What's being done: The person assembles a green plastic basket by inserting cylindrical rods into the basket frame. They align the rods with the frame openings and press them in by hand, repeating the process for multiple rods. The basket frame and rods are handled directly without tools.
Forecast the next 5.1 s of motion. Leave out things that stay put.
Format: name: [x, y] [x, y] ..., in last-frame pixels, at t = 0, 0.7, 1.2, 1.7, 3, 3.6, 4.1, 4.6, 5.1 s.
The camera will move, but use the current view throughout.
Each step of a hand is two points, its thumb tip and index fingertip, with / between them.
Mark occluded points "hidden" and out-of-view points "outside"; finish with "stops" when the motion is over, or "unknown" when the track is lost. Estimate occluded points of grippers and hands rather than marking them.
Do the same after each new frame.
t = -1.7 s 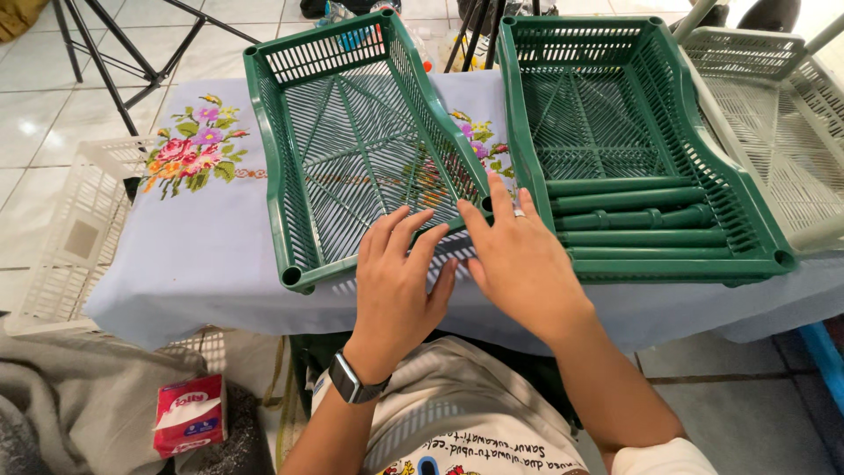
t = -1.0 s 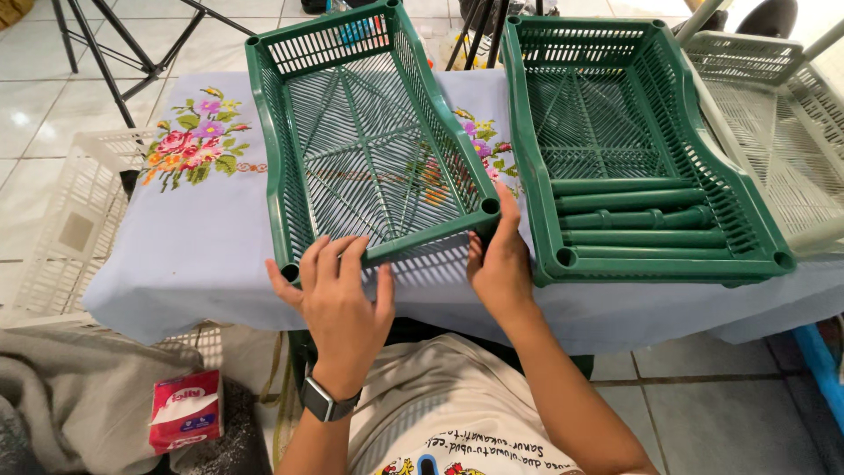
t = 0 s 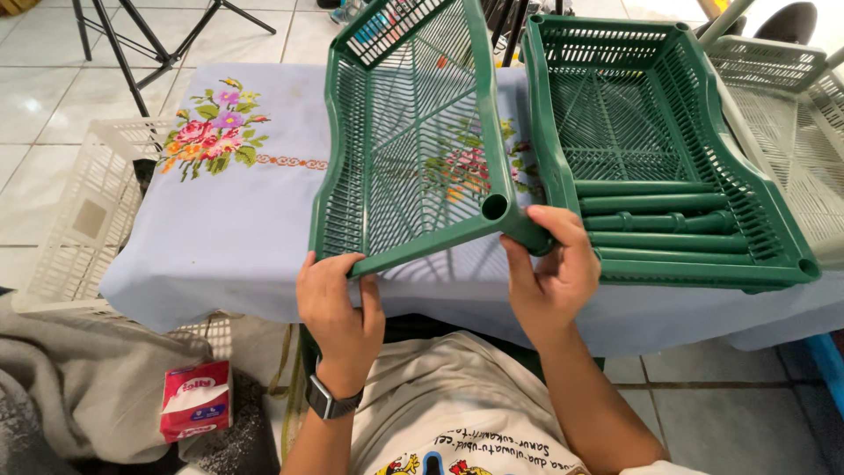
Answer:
green plastic basket tray: [419, 139] [439, 143] [444, 142] [437, 142] [424, 130] [430, 131] stops
left hand: [367, 273]/[358, 256] [399, 288]/[395, 276] [427, 303]/[426, 290] [433, 317]/[406, 265] [464, 248]/[464, 219] [466, 254]/[468, 225] [469, 259]/[469, 227] [466, 259]/[460, 220] [465, 262]/[456, 227]
right hand: [504, 233]/[536, 212] [503, 240]/[538, 207] [496, 235]/[526, 195] [494, 242]/[521, 201] [536, 249]/[542, 195] [534, 261]/[546, 201] [531, 265]/[550, 204] [525, 268]/[548, 209] [534, 266]/[548, 205]

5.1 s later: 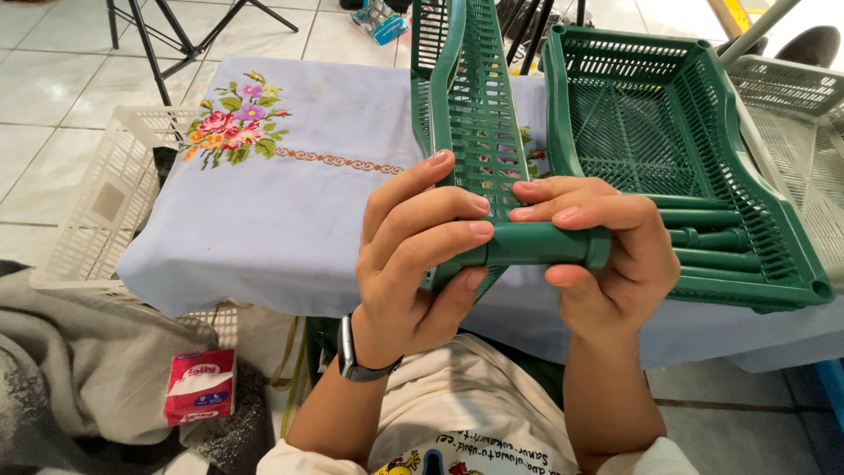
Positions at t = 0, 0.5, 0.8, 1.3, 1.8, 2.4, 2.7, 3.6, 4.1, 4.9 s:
green plastic basket tray: [467, 132] [468, 133] [468, 135] [469, 136] [448, 131] stops
short green cylindrical leg: [550, 244] [553, 249] [556, 248] [560, 250] [560, 230] [561, 242] [556, 243] stops
left hand: [483, 262]/[477, 226] [486, 267]/[483, 230] [492, 268]/[489, 230] [494, 271]/[491, 235] [493, 261]/[489, 227] [493, 264]/[491, 237] stops
right hand: [553, 269]/[569, 210] [559, 269]/[570, 215] [569, 263]/[571, 214] [577, 262]/[574, 213] [581, 254]/[565, 203] [572, 273]/[572, 210] [562, 278]/[573, 215] unknown

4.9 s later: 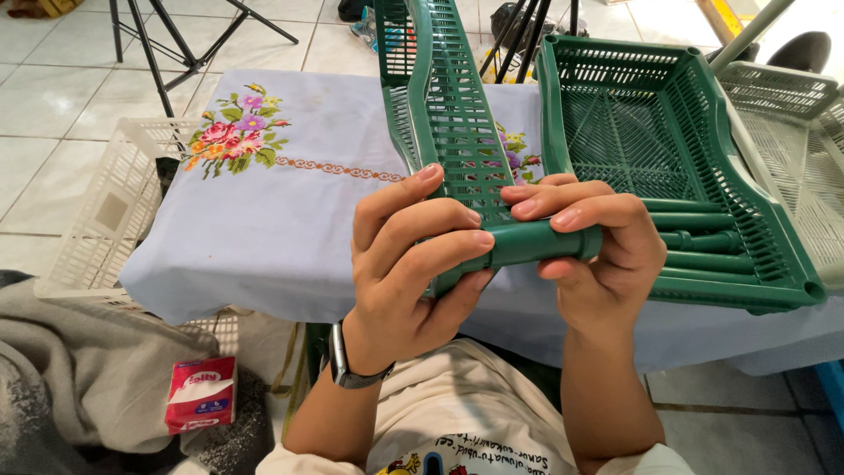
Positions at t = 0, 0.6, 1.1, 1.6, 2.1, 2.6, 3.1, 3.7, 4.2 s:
green plastic basket tray: [443, 135] [447, 135] [451, 138] [451, 138] [446, 136] [452, 137] [471, 134] [481, 141] [467, 146]
short green cylindrical leg: [546, 241] [545, 245] [555, 245] [552, 246] [553, 241] [561, 232] [591, 212] [600, 215] [602, 221]
left hand: [490, 259]/[480, 237] [486, 262]/[478, 237] [486, 266]/[478, 242] [484, 266]/[476, 242] [484, 264]/[478, 240] [477, 259]/[469, 235] [489, 240]/[476, 191] [456, 249]/[464, 228] [452, 260]/[470, 240]
right hand: [548, 271]/[563, 219] [547, 276]/[566, 219] [578, 274]/[568, 220] [576, 276]/[565, 224] [580, 263]/[565, 217] [594, 251]/[569, 209] [619, 227]/[601, 193] [636, 219]/[613, 203] [633, 223]/[616, 210]

